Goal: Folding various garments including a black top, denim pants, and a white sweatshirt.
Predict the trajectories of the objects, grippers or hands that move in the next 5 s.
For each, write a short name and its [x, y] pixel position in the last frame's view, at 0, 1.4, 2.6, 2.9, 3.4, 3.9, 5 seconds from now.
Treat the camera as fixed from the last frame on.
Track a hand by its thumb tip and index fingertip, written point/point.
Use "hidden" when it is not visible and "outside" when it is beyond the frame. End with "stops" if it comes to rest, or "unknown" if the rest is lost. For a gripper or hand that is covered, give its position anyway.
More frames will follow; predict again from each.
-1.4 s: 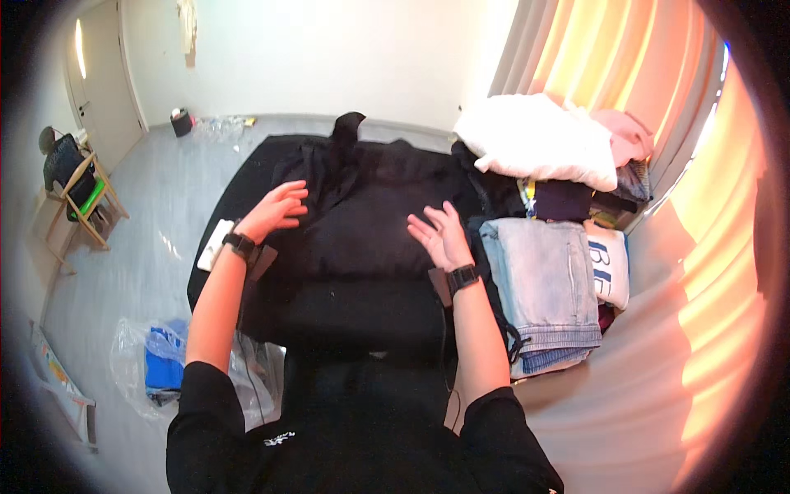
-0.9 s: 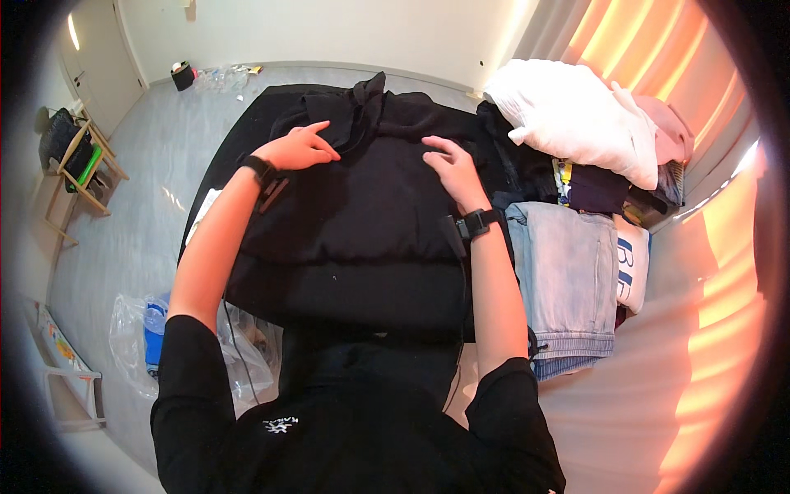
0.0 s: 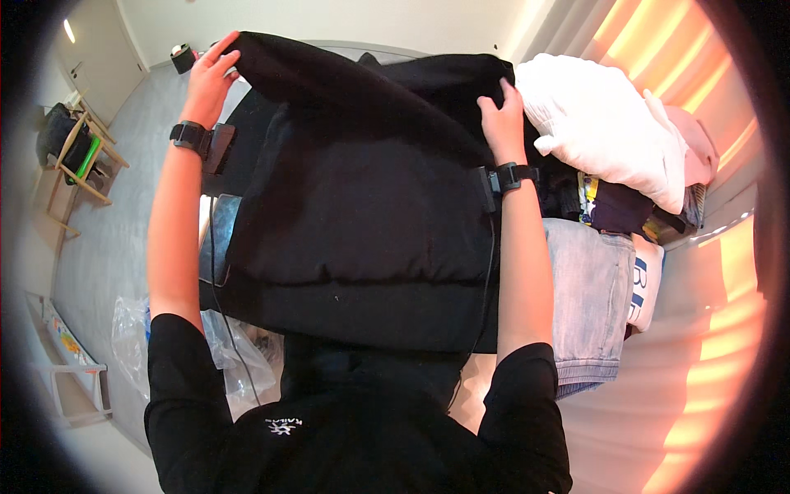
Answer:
black sweatshirt: [368, 173] [380, 195] [370, 248] [373, 241] [371, 244] [370, 220] [360, 224]
left hand: [236, 53]/[241, 34] [294, 278]/[317, 227] [233, 326]/[252, 313] [254, 292]/[268, 278] [303, 150]/[316, 133] [307, 103]/[308, 93] [256, 91]/[266, 85]
right hand: [485, 97]/[503, 80] [453, 225]/[461, 190] [496, 342]/[488, 322] [484, 346]/[492, 345] [459, 289]/[464, 284] [448, 164]/[447, 160] [410, 218]/[407, 196]

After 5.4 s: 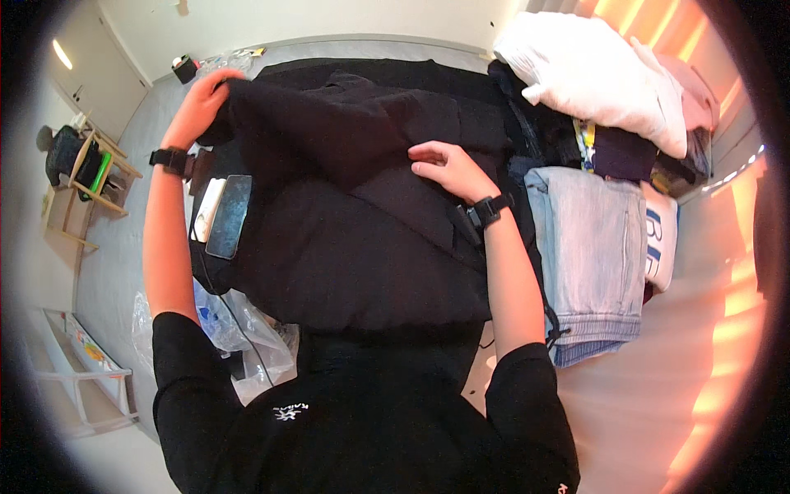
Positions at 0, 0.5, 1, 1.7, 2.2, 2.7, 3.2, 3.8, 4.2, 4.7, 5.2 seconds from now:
black sweatshirt: [358, 210] [368, 206] [380, 203] [371, 206] [370, 215] [370, 216] [371, 212] [365, 227] [362, 249] [372, 151] [378, 149]
left hand: [223, 88]/[239, 79] [272, 92]/[282, 85] [332, 128]/[334, 109] [332, 199]/[334, 185] [291, 285]/[305, 240] [258, 306]/[277, 278] [256, 299]/[276, 277] [251, 291]/[258, 291] [194, 214]/[205, 219] [320, 168]/[327, 141] [344, 185]/[353, 162]
right hand: [414, 169]/[410, 154] [421, 162]/[415, 152] [442, 150]/[454, 131] [479, 135]/[485, 127] [429, 283]/[424, 257] [484, 316]/[473, 282] [484, 311]/[470, 283] [528, 300]/[516, 268] [571, 250]/[574, 223] [473, 159]/[494, 140] [465, 155]/[497, 145]

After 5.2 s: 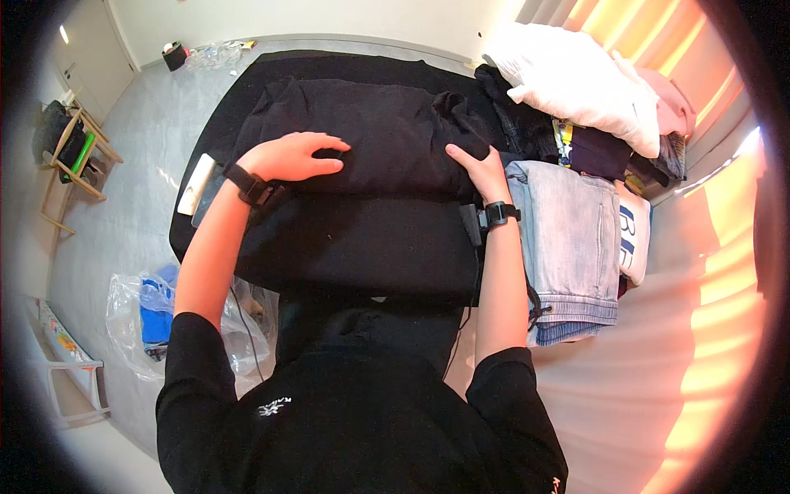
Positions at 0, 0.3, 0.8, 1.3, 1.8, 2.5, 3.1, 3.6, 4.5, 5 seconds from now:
black sweatshirt: [368, 138] [364, 139] [363, 143] [354, 132] [301, 134] [289, 144] [292, 137] [332, 111] [128, 354] [197, 366]
clear plastic bag: [167, 327] [167, 327] [167, 327] [167, 327] [167, 327] [167, 327] [167, 327] [167, 327] [237, 364] [177, 336]
left hand: [337, 165]/[345, 146] [341, 140]/[350, 138] [344, 147]/[350, 148] [329, 121]/[341, 115] [227, 111]/[264, 109] [251, 176]/[264, 181] [302, 193]/[296, 141] [269, 211]/[237, 150] [174, 384]/[169, 376] [197, 418]/[197, 418]
right hand: [450, 147]/[480, 143] [450, 158]/[475, 154] [446, 163]/[467, 145] [396, 79]/[410, 51] [333, 152]/[331, 124] [346, 161]/[346, 148] [325, 140]/[324, 135] [373, 85]/[359, 80] [101, 329]/[104, 332] [199, 349]/[190, 337]

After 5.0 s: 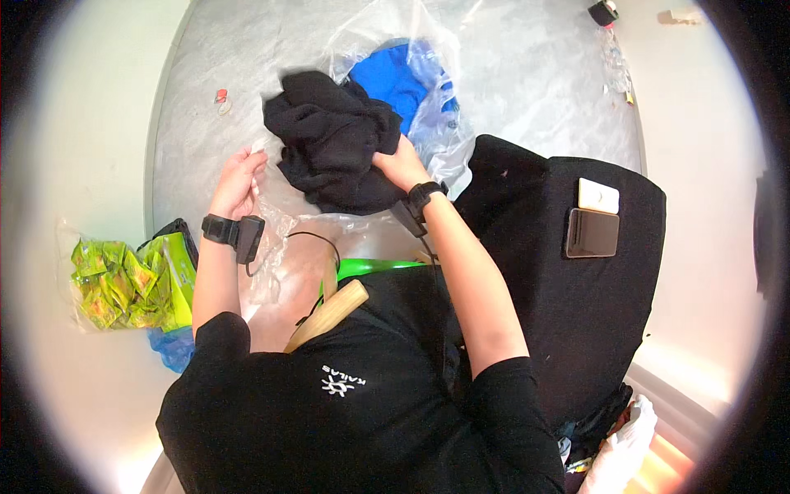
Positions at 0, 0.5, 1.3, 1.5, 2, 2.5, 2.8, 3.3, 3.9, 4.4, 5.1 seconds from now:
black sweatshirt: [336, 138] [357, 177] [357, 177] [357, 177] [357, 177] [357, 177] [357, 177] hidden hidden hidden hidden
clear plastic bag: [383, 117] [369, 133] [382, 138] [389, 135] [391, 145] [436, 148] stops
left hand: [264, 154]/[263, 152] [268, 141]/[264, 141] [285, 176]/[277, 162] [266, 127]/[257, 107] [275, 160]/[268, 135] [286, 141]/[283, 120] [405, 158]/[418, 142] [625, 305]/[627, 307] [575, 404]/[575, 406] [570, 412]/[570, 413] [516, 426]/[540, 415]
right hand: [370, 151]/[378, 129] [371, 172]/[363, 157] [423, 214]/[447, 185] [456, 195]/[473, 179] [450, 195]/[449, 186] [440, 218]/[440, 210] [463, 261]/[472, 262] [496, 324]/[504, 330] [525, 369]/[518, 360] [515, 362]/[512, 354] [586, 381]/[588, 381]

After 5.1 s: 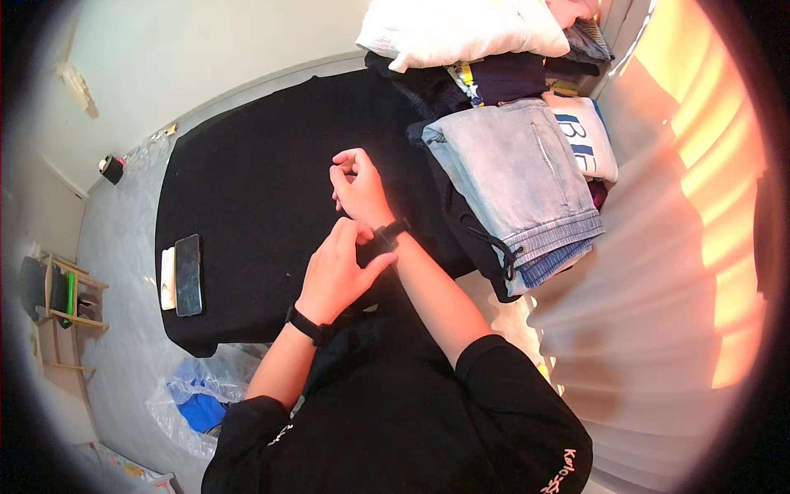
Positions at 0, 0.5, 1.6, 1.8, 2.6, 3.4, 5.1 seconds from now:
left hand: [392, 259]/[368, 235] [388, 247]/[371, 227] [367, 247]/[368, 229] [314, 208]/[317, 203] [318, 208]/[318, 207] stops
right hand: [333, 169]/[337, 162] [334, 171]/[340, 166] [337, 186]/[336, 174] [347, 219]/[355, 217] [543, 274]/[546, 232] [531, 276]/[532, 238] [534, 258]/[538, 230]

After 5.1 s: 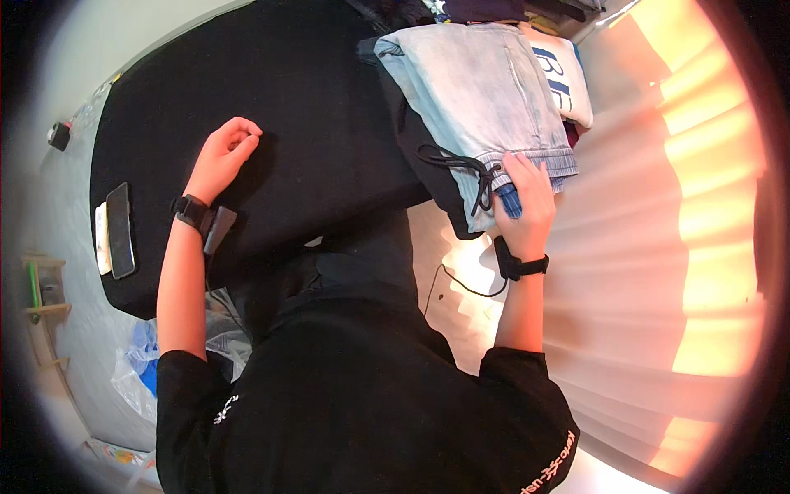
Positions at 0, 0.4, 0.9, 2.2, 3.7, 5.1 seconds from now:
light blue denim pants: [479, 109] [478, 108] [490, 109] [483, 103] [579, 77] [222, 147]
left hand: [255, 139]/[257, 136] [256, 139]/[258, 136] [259, 142]/[261, 141] [259, 145]/[261, 144] [276, 138]/[280, 133] [166, 154]/[168, 150]
right hand: [498, 193]/[506, 161] [503, 189]/[510, 159] [554, 157]/[565, 132] [495, 200]/[500, 166] [685, 139]/[724, 136] [290, 157]/[296, 154]

